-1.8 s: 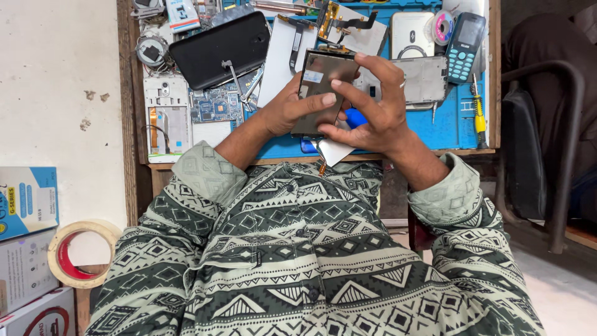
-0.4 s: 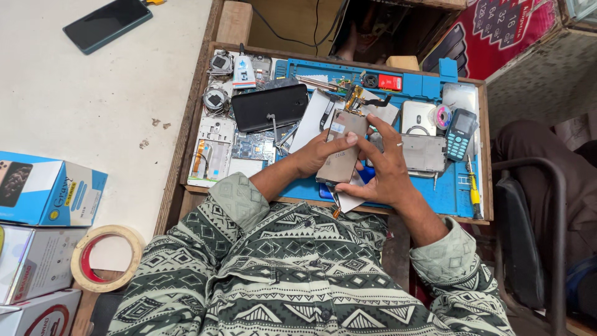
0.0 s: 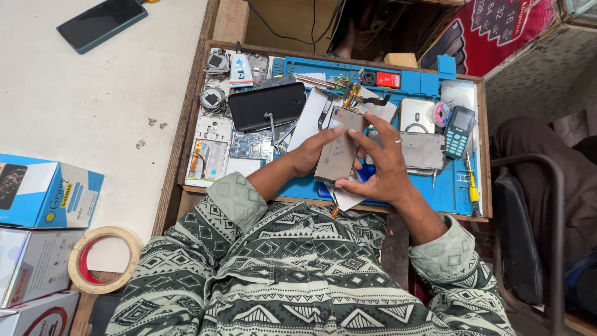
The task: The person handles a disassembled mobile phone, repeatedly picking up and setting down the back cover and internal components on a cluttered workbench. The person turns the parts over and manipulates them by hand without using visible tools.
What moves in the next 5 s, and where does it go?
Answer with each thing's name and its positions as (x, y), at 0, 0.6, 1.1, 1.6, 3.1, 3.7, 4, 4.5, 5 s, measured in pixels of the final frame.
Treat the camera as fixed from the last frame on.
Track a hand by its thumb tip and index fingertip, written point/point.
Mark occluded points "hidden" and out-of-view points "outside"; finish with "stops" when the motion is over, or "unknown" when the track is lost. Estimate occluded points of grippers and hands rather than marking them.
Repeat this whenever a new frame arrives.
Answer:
phone display panel with grey metal back: (340, 146) (338, 136) (342, 133) (346, 135) (355, 126) (348, 126) (344, 128) (340, 125) (339, 125)
left hand: (339, 124)/(365, 135) (324, 112)/(358, 114) (333, 121)/(346, 107) (346, 124)/(348, 102) (338, 113)/(347, 104) (339, 113)/(348, 104) (337, 115)/(348, 106) (324, 107)/(346, 106) (320, 106)/(347, 105)
right hand: (336, 184)/(351, 132) (343, 172)/(355, 133) (339, 176)/(351, 131) (344, 174)/(352, 132) (371, 164)/(360, 123) (357, 166)/(357, 125) (350, 170)/(354, 128) (349, 169)/(350, 136) (350, 165)/(351, 143)

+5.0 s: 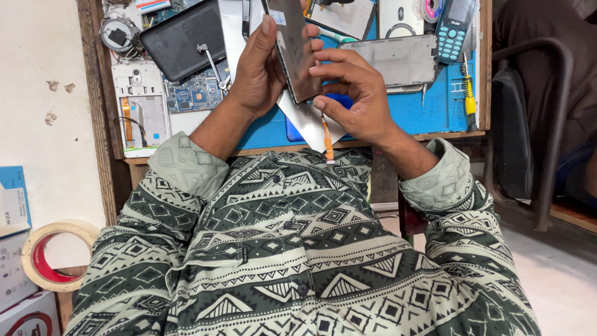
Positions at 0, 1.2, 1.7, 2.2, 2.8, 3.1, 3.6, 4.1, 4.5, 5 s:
phone display panel with grey metal back: (294, 49) (318, 54) (320, 59) (316, 62) (309, 61) (308, 59) (305, 55) (307, 54) (305, 65) (320, 87)
left hand: (262, 23)/(302, 15) (291, 31)/(325, 36) (310, 49)/(322, 36) (307, 44)/(321, 39) (299, 40)/(313, 45) (299, 40)/(311, 42) (297, 38)/(305, 36) (304, 43)/(310, 30) (287, 33)/(312, 39) (317, 63)/(329, 59)
right hand: (315, 102)/(313, 72) (323, 92)/(337, 35) (320, 90)/(331, 42) (333, 76)/(328, 53) (337, 75)/(327, 55) (334, 77)/(331, 49) (323, 90)/(327, 48) (328, 84)/(333, 47) (330, 84)/(327, 63) (339, 73)/(337, 65)

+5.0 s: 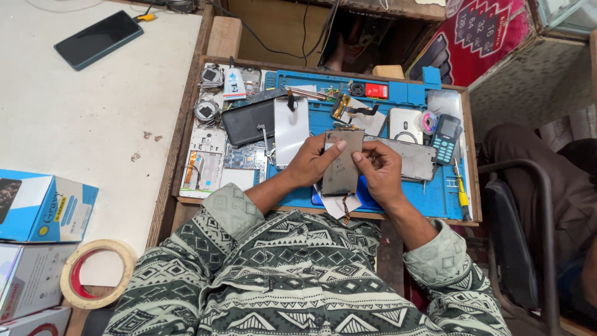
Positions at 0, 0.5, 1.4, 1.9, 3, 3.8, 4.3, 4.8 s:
phone display panel with grey metal back: (341, 162) (343, 171) (343, 166) (336, 150) (373, 122) (359, 126) (359, 128) (363, 114)
left hand: (342, 145)/(350, 144) (348, 157)/(354, 155) (342, 148)/(351, 150) (332, 134)/(338, 136) (349, 150)/(339, 162) (333, 136)/(343, 154) (340, 145)/(337, 159) (342, 147)/(345, 144)
right hand: (357, 155)/(355, 149) (366, 147)/(366, 149) (363, 147)/(362, 147) (347, 160)/(351, 163) (372, 142)/(375, 141) (364, 140)/(365, 138) (360, 145)/(364, 137) (361, 140)/(367, 128)

